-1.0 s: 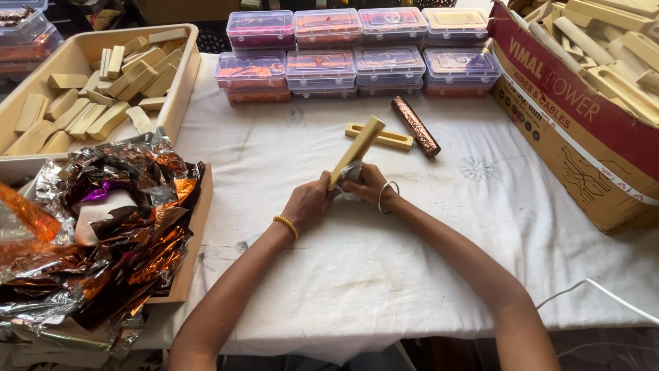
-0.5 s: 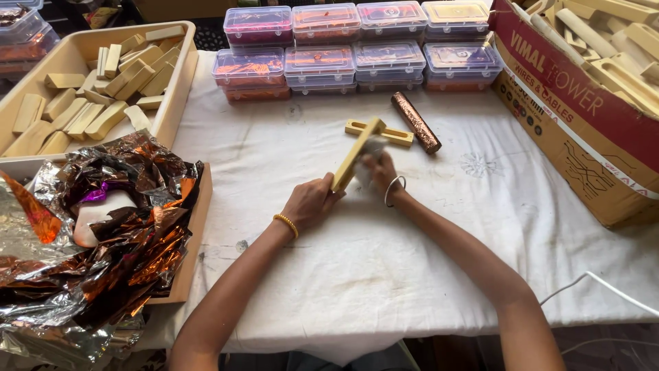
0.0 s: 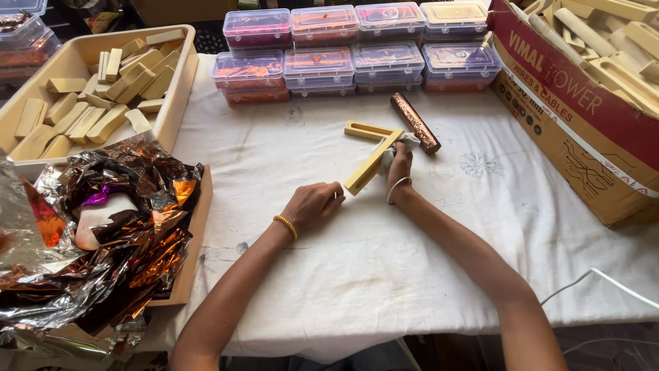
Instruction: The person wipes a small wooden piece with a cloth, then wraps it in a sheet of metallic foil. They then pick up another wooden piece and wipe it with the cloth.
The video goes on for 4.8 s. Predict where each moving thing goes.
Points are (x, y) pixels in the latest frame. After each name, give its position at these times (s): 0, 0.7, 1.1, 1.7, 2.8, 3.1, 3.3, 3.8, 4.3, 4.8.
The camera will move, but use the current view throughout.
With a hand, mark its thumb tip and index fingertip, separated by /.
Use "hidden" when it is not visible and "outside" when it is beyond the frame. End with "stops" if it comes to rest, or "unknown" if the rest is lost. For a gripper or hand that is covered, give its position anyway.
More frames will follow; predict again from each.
grooved pale wooden piece: (374, 162) (325, 159) (329, 170) (315, 163) (325, 169) (340, 177) (336, 175) (338, 174) (337, 168) (333, 171)
small grey-white cloth: (396, 150) (342, 174) (345, 183) (338, 174) (356, 157) (367, 155) (355, 158) (363, 147) (363, 148) (357, 151)
left hand: (342, 197)/(336, 198) (324, 171)/(295, 144) (338, 180)/(332, 157) (290, 153)/(290, 139) (317, 167)/(303, 156) (332, 183)/(321, 186) (333, 179)/(323, 184) (332, 182)/(316, 182) (329, 179)/(317, 177) (326, 174)/(322, 184)
right hand: (395, 143)/(387, 142) (339, 180)/(344, 163) (332, 188)/(341, 167) (339, 179)/(341, 164) (350, 162)/(356, 153) (365, 153)/(366, 145) (353, 157)/(357, 144) (365, 146)/(365, 143) (366, 147)/(364, 158) (363, 151)/(361, 137)

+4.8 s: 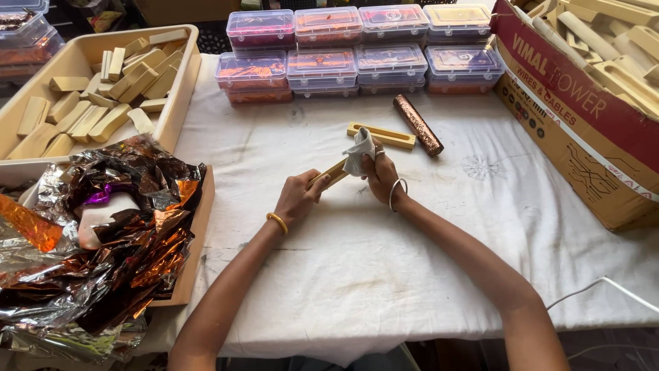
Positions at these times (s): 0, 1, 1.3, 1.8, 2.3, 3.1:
grooved pale wooden piece: (336, 173) (350, 175) (354, 174) (346, 172) (335, 172) (345, 170)
small grey-white cloth: (359, 153) (370, 152) (381, 143) (334, 182) (345, 176) (331, 179)
left hand: (328, 176)/(325, 185) (345, 192)/(338, 173) (346, 191)/(338, 171) (336, 190)/(329, 159) (331, 188)/(326, 163) (337, 197)/(330, 167)
right hand: (366, 153)/(364, 139) (373, 149)/(372, 155) (389, 142)/(386, 146) (331, 201)/(329, 179) (342, 180)/(344, 165) (339, 188)/(335, 185)

